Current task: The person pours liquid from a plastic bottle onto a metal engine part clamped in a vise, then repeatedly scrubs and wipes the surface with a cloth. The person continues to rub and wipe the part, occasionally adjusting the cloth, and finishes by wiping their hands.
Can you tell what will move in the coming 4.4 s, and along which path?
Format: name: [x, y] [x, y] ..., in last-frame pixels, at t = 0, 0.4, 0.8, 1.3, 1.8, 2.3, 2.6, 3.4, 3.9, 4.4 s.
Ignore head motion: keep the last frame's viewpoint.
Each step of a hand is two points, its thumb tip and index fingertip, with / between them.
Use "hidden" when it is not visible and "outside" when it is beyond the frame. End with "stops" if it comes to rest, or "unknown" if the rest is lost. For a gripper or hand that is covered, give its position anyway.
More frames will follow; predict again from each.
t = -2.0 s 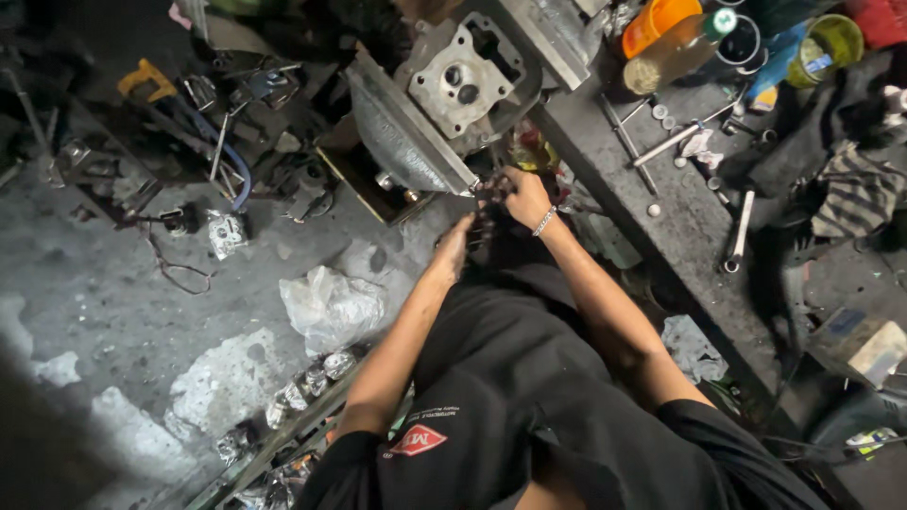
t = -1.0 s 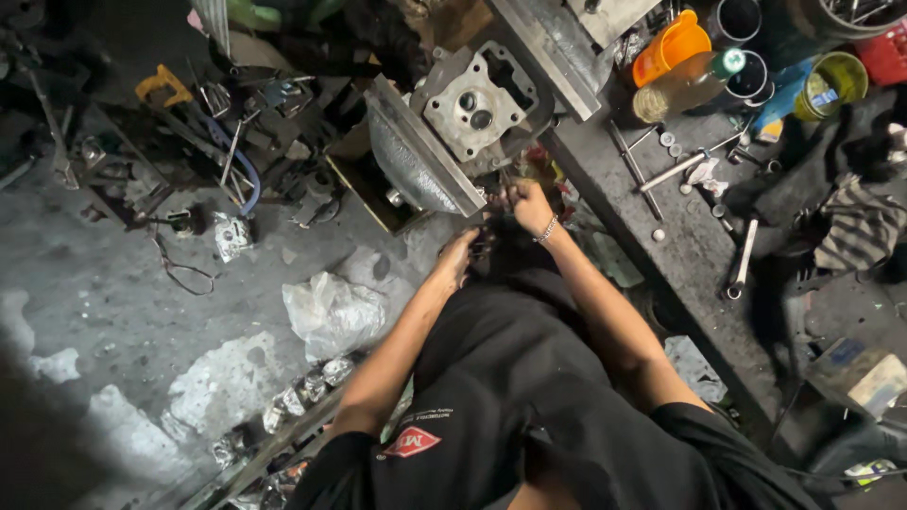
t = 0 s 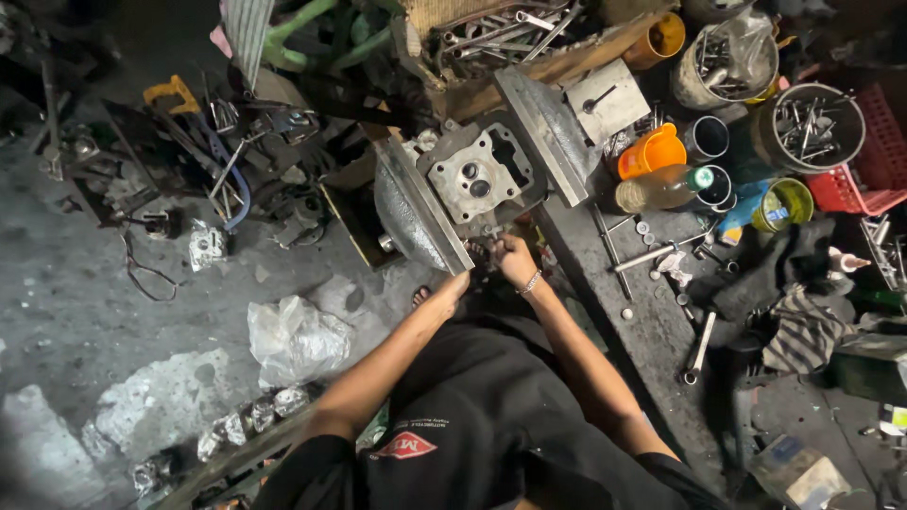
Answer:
metal engine valve: [479, 187] [479, 187] [479, 187] [479, 187] [479, 187] [484, 201] [481, 205] [474, 197] [471, 199] [474, 208]
left hand: [475, 255]/[476, 254] [480, 256]/[478, 251] [489, 265]/[490, 273] [493, 259]/[497, 262] [470, 233]/[474, 226] [483, 238]/[483, 231] [475, 225]/[474, 217] [482, 239]/[481, 230] [471, 231]/[470, 225] [471, 227]/[473, 225]
right hand: [493, 247]/[490, 254] [494, 242]/[490, 251] [496, 250]/[496, 260] [493, 266]/[491, 273] [499, 239]/[495, 237] [499, 222]/[485, 215] [494, 229]/[487, 220] [495, 213]/[481, 207] [489, 219]/[476, 216] [494, 229]/[482, 219]

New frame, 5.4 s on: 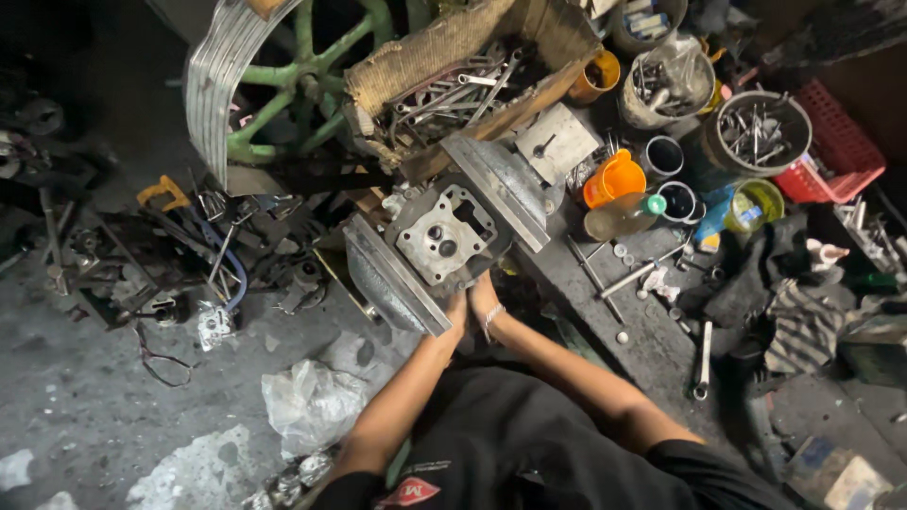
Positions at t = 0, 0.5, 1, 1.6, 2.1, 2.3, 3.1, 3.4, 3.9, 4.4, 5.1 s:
metal engine valve: [446, 248] [459, 250] [461, 245] [458, 250] [462, 252] [468, 246] [462, 235] [460, 234] [455, 238] [462, 232] [460, 227]
left hand: [457, 269]/[459, 268] [467, 279]/[462, 274] [474, 278]/[471, 274] [461, 270]/[455, 266] [463, 266]/[455, 260] [471, 272]/[466, 264] [468, 253]/[457, 239] [462, 262]/[452, 251] [458, 254]/[446, 241] [459, 247]/[440, 233] [477, 270]/[465, 256]
right hand: [473, 261]/[466, 250] [482, 261]/[469, 262] [475, 254]/[469, 251] [476, 257]/[466, 250] [480, 263]/[469, 256] [481, 260]/[468, 264] [480, 253]/[462, 252] [479, 246]/[465, 245] [473, 253]/[461, 249] [481, 255]/[468, 254] [475, 231]/[464, 229]

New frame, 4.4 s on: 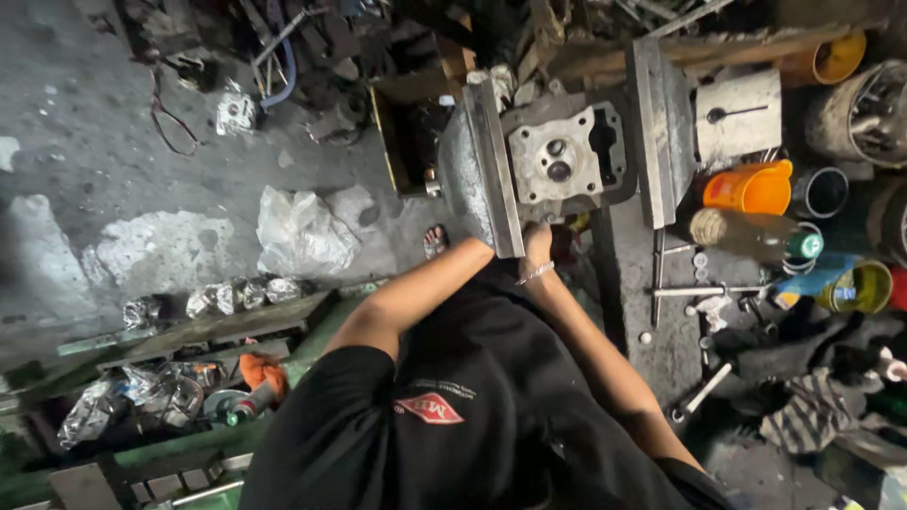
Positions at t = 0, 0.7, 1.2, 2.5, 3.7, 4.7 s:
metal engine valve: [558, 171] [561, 165] [559, 172] [576, 155] [576, 155] [538, 156]
thin metal T-handle tool: hidden hidden hidden [547, 225] [744, 290] [744, 290]
left hand: [537, 181]/[522, 156] [541, 213]/[534, 192] [544, 217]/[540, 197] [459, 224]/[467, 224] [551, 326]/[567, 319] [548, 179]/[573, 150]
right hand: [550, 198]/[536, 190] [558, 171]/[546, 162] [563, 178]/[552, 170] [542, 235]/[555, 225] [638, 257]/[634, 241] [575, 198]/[552, 189]

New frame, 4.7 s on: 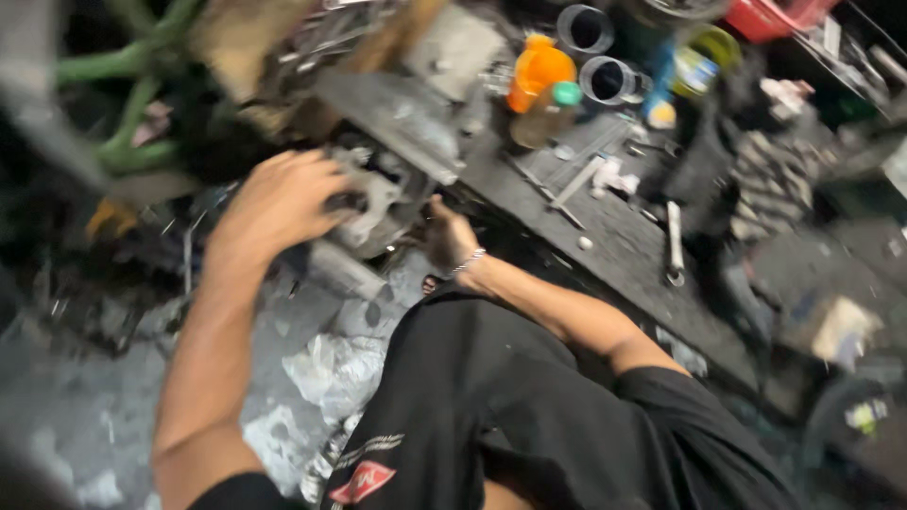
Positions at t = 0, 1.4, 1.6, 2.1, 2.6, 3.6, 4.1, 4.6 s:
striped grey cloth: [774, 187] [778, 191] [782, 193] [549, 256] [539, 233] [577, 224] [635, 238] [584, 243]
metal engine valve: [351, 203] [242, 316] [355, 296] [420, 292] [515, 259] [541, 247] [526, 279] hidden
left hand: [353, 222]/[351, 186] [313, 311]/[316, 271] [365, 309]/[376, 269] [437, 285]/[436, 268] [531, 269]/[524, 253] [548, 264]/[543, 232] [546, 288]/[545, 271] [536, 285]/[530, 236]
right hand: [434, 192]/[413, 199] [760, 206]/[791, 201] [829, 191]/[842, 192] [566, 251]/[558, 242] [534, 246]/[527, 218] [605, 225]/[582, 220] [685, 238]/[665, 207] [629, 226]/[611, 205]

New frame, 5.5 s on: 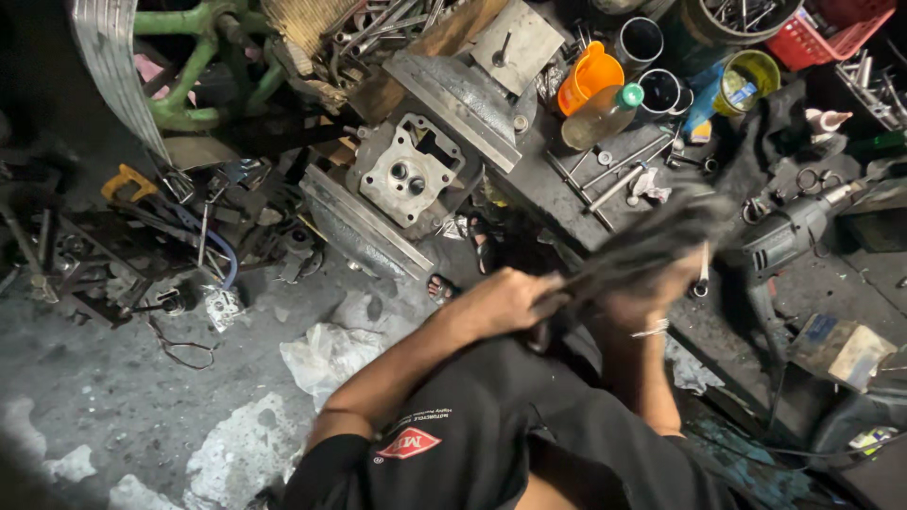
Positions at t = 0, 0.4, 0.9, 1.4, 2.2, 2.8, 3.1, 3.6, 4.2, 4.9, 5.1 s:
striped grey cloth: [645, 248] [627, 231] [595, 222] [623, 212] [571, 210] [572, 209] [599, 222] [542, 241] [551, 228] [563, 210] [573, 209]
metal engine valve: hidden [546, 257] [585, 230] [583, 248] [554, 206] [572, 262] [553, 255] [520, 244] [555, 210] [565, 240] [572, 207]
left hand: [569, 305]/[569, 285] [520, 299]/[533, 273] [564, 281]/[583, 261] [548, 295]/[564, 290] [558, 256]/[555, 252] [543, 294]/[566, 296] [506, 260]/[512, 282] [499, 254]/[501, 270] [559, 253]/[556, 251] [542, 281]/[568, 274] [561, 250]/[562, 250]
right hand: [697, 228]/[675, 198] [672, 248]/[647, 212] [576, 239]/[585, 228] [591, 241]/[624, 216] [531, 264]/[525, 247] [568, 232]/[567, 201] [623, 207]/[603, 182] [544, 238]/[527, 232] [546, 244]/[540, 241] [586, 223]/[580, 206] [590, 217]/[555, 213]

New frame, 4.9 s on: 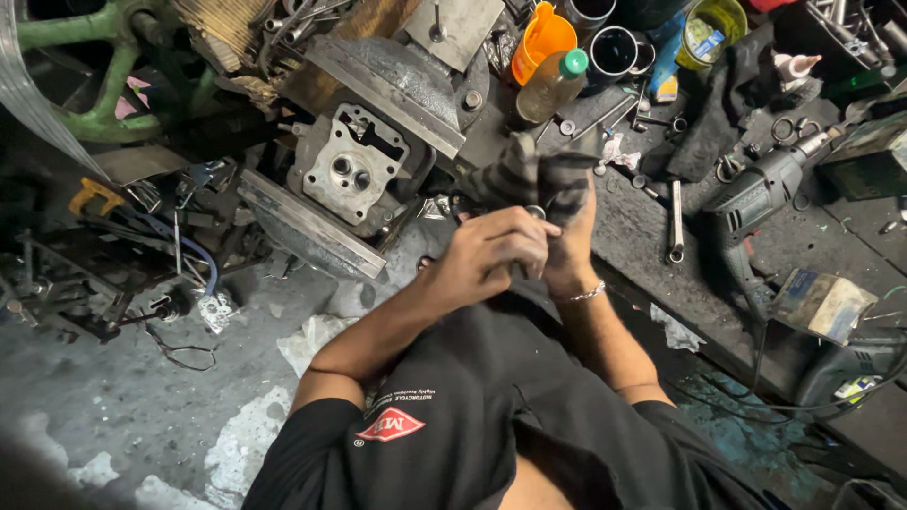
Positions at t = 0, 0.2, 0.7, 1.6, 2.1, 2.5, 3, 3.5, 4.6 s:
striped grey cloth: [536, 177] [545, 176] [531, 179] [546, 215] [531, 216] [529, 205] [487, 243] [501, 229] [421, 164]
metal engine valve: [534, 214] [537, 179] [508, 134] [464, 66] hidden hidden hidden hidden [432, 3]
left hand: [515, 258]/[539, 251] [530, 226]/[528, 228] [536, 218]/[543, 210] [464, 84]/[481, 59] [485, 28]/outside [503, 222]/[500, 203] [469, 256]/[467, 234] [364, 250]/[320, 199] [270, 149]/[237, 152]
right hand: [560, 188]/[553, 171] [563, 183]/[525, 182] [536, 200]/[533, 206] [571, 190]/[557, 171] [547, 211]/[555, 199] [559, 206]/[561, 194] [495, 264]/[492, 223] [588, 220]/[558, 221] [417, 139]/[401, 125]

